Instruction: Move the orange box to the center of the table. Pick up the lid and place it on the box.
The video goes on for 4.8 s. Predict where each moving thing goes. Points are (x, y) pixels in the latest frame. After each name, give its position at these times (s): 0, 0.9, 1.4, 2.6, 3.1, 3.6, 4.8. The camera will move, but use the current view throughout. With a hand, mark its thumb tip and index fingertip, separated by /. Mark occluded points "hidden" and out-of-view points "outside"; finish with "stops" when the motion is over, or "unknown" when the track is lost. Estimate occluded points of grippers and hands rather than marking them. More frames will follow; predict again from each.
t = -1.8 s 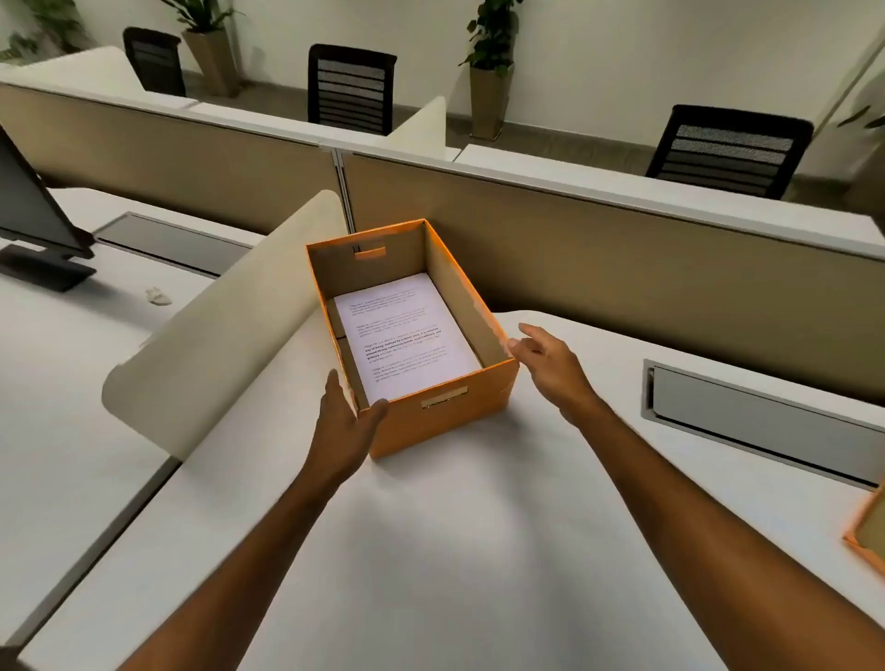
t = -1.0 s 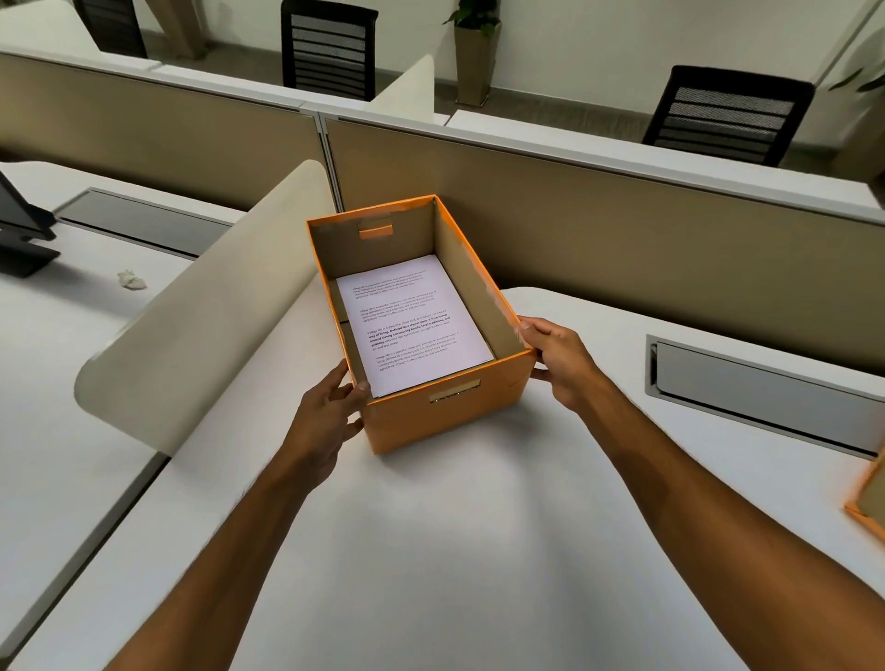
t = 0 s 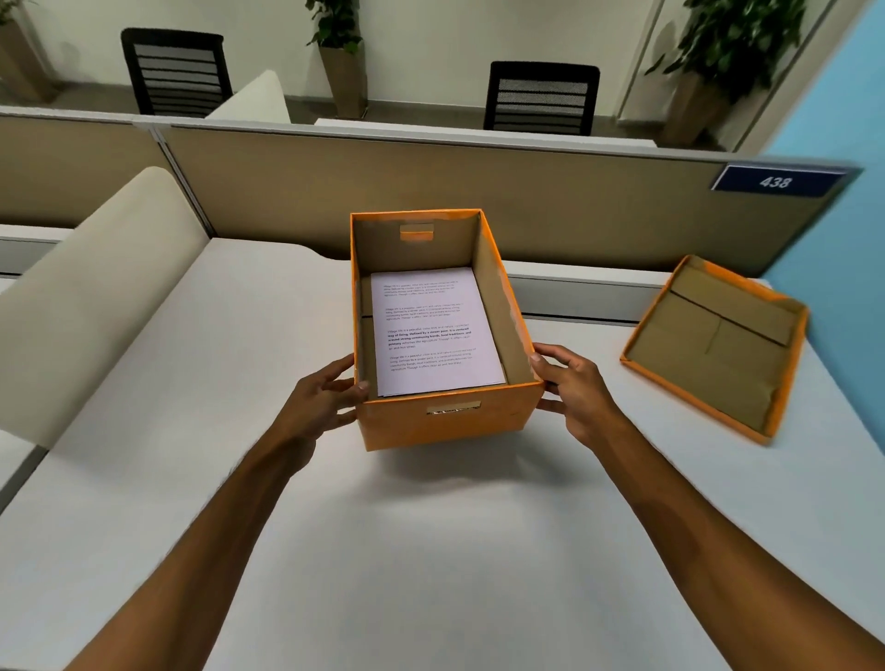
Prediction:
orange cardboard box: (440, 329) (528, 449) (527, 492) (511, 526) stops
left hand: (368, 384)/(356, 357) (447, 559)/(437, 502) (427, 624)/(419, 556) (472, 603)/(451, 533) (593, 511)/(580, 454) (674, 387)/(663, 353) (651, 354)/(640, 351)
right hand: (535, 355)/(528, 345) (663, 544)/(652, 518) (667, 625)/(659, 590) (711, 637)/(700, 601) (756, 566)/(745, 542) (787, 453)/(774, 444) (789, 431)/(788, 415)

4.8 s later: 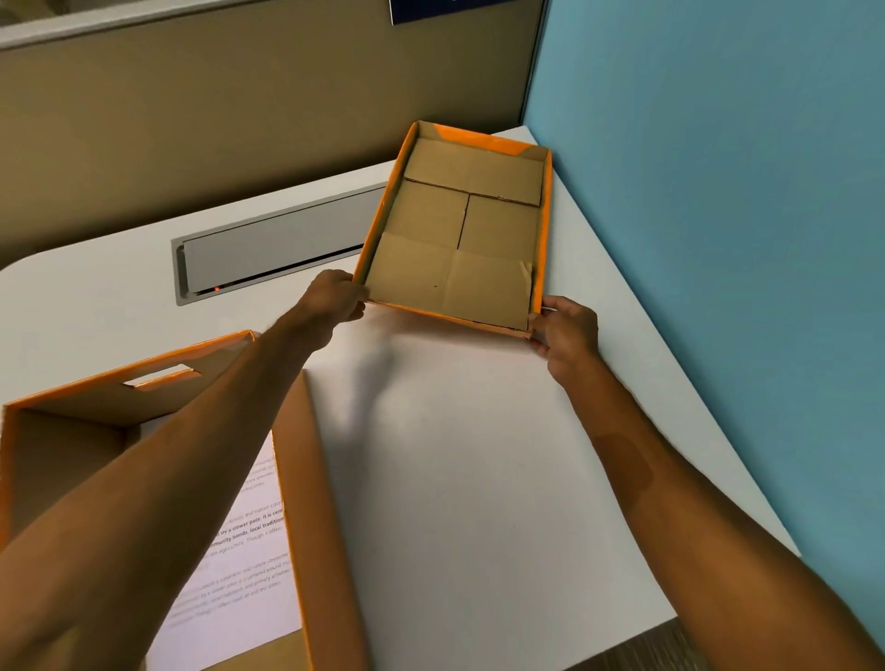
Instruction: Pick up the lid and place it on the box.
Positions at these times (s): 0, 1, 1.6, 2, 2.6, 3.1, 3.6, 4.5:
orange box lid: (460, 230) (265, 357) outside outside outside outside outside (63, 625)
left hand: (364, 294)/(361, 289) (66, 549)/(109, 516) outside unknown
right hand: (531, 326)/(532, 305) (460, 475)/(446, 441) outside/(290, 637) outside unknown

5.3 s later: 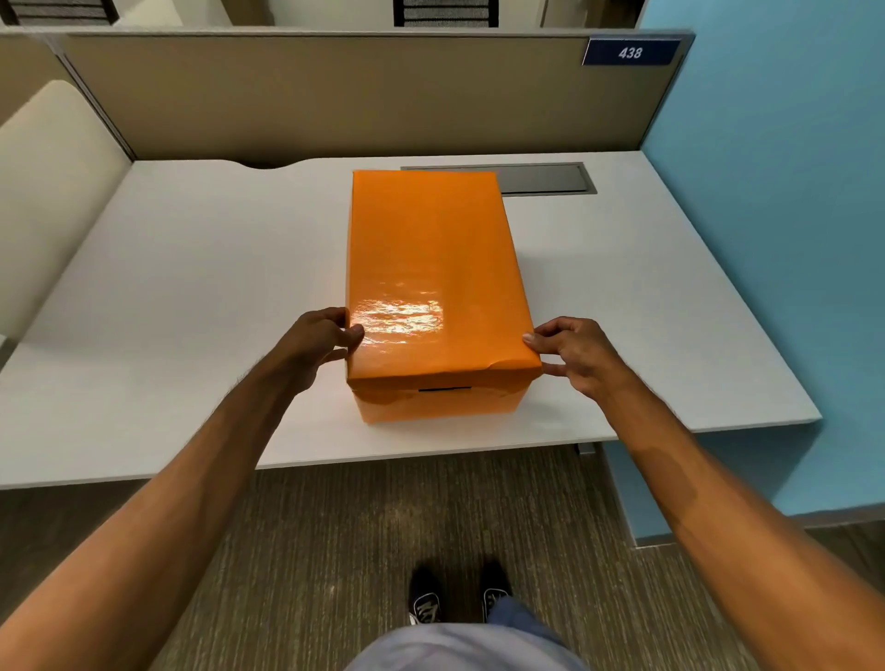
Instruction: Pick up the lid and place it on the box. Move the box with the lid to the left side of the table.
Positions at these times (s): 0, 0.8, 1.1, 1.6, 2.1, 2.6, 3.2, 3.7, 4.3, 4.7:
orange cardboard box: (441, 403) (441, 403) (441, 403) (441, 403) (441, 403) (441, 403) (441, 403) (449, 398) (430, 365) (380, 341)
orange box lid: (437, 274) (435, 281) (435, 282) (432, 289) (436, 286) (437, 288) (439, 282) (439, 278) (409, 248) (347, 223)
left hand: (358, 329)/(363, 314) (364, 310)/(356, 301) (363, 263)/(362, 270) (371, 197)/(372, 212) (373, 190)/(363, 204) (373, 193)/(371, 207) (381, 241)/(356, 227) (383, 282)/(356, 257) (356, 255)/(325, 234) (287, 235)/(256, 225)
right hand: (524, 335)/(529, 331) (524, 314)/(524, 309) (512, 269)/(511, 273) (487, 198)/(487, 206) (482, 187)/(480, 195) (480, 190)/(481, 201) (487, 230)/(501, 219) (499, 267)/(513, 256) (472, 237)/(483, 225) (413, 211)/(422, 197)

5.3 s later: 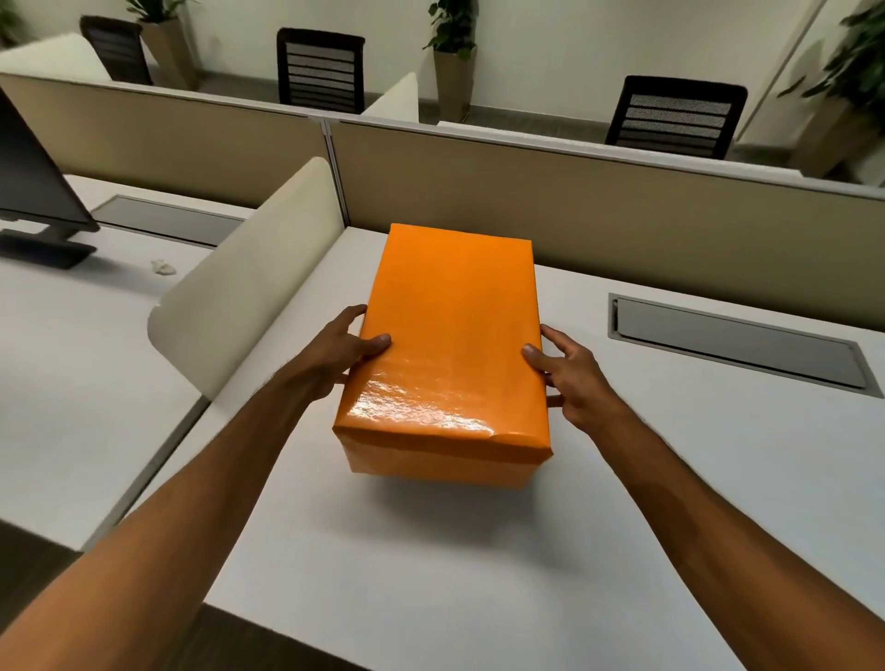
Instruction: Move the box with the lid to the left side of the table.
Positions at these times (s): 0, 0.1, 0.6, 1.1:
orange cardboard box: (441, 466) (420, 449) (350, 372) (335, 343)
orange box lid: (449, 335) (433, 320) (370, 267) (358, 249)
left hand: (391, 336)/(370, 308) (372, 317)/(354, 292) (316, 261)/(308, 246) (307, 239)/(299, 228)
right hand: (524, 346)/(540, 326) (500, 331)/(517, 313) (425, 280)/(447, 269) (406, 257)/(431, 250)

